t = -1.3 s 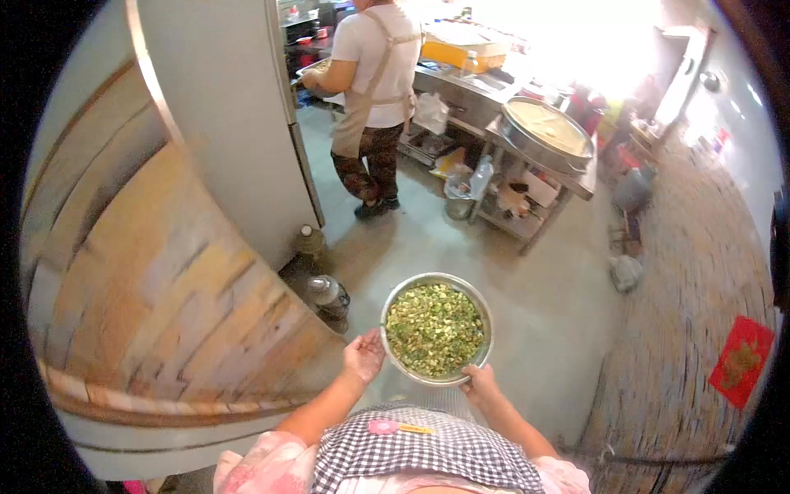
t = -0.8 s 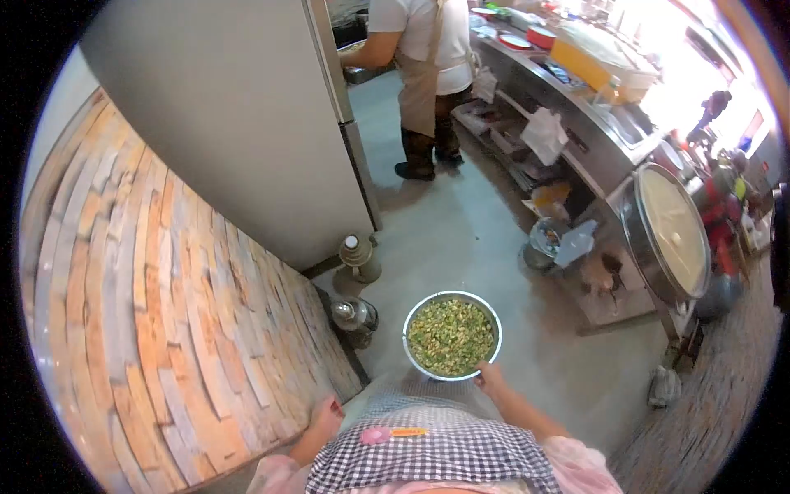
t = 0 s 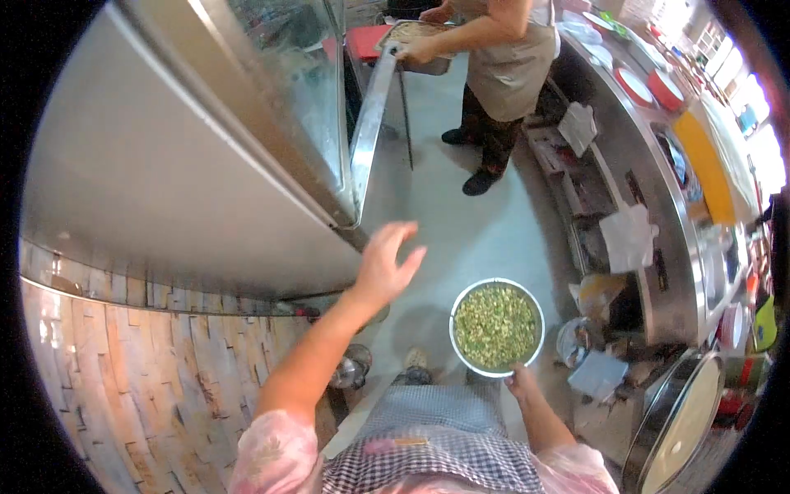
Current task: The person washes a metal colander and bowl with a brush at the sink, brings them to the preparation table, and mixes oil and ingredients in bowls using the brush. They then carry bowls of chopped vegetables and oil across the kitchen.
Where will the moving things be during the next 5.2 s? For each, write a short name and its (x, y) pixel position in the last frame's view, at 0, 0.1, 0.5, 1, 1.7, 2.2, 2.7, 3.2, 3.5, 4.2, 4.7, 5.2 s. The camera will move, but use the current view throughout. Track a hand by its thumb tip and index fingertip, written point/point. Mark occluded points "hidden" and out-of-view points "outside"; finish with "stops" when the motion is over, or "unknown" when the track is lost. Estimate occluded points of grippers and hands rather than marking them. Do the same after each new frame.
metal bowl of mixed green vegetable filling: (496, 327) (501, 321) (508, 315) (517, 319) (467, 228) (324, 176) (279, 108) hidden hidden hidden hidden hidden
stainless steel refrigerator door: (384, 154) (384, 154) (398, 152) (447, 264) (427, 283) (403, 273) (334, 257) (327, 349) (343, 451) hidden hidden hidden
left hand: (421, 252)/(412, 228) (427, 174)/(405, 139) (389, 161)/(360, 144) (391, 283)/(394, 249) (388, 312)/(399, 278) (390, 313)/(400, 276) (390, 303)/(398, 271) (436, 337)/(429, 295) (376, 462)/(341, 452) outside outside outside
right hand: (510, 366)/(514, 359) (516, 360)/(519, 351) (518, 349)/(518, 348) (524, 348)/(525, 342) (499, 247)/(498, 242) (369, 181)/(365, 176) (276, 132)/(272, 138) (365, 228)/(361, 212) (319, 416)/(299, 387) outside outside outside

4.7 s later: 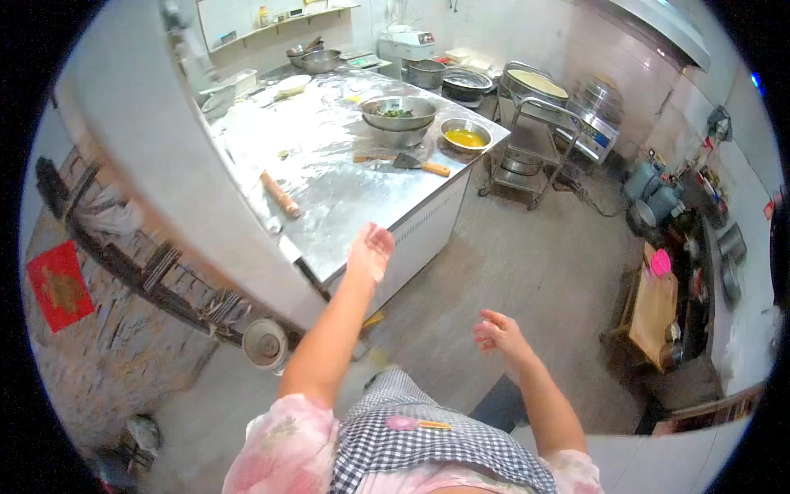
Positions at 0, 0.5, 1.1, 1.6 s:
large steel bowl of chopped greens and diced squash: (397, 112) (400, 110) (408, 105) (411, 93)
small steel bowl of yellow oil: (465, 136) (465, 136) (461, 126) (439, 114)
left hand: (365, 225)/(373, 228) (385, 132)/(388, 133) (401, 132)/(399, 133) (419, 121)/(415, 120)
right hand: (485, 325)/(482, 315) (492, 153)/(493, 160) (483, 122)/(480, 124) (456, 107)/(450, 107)

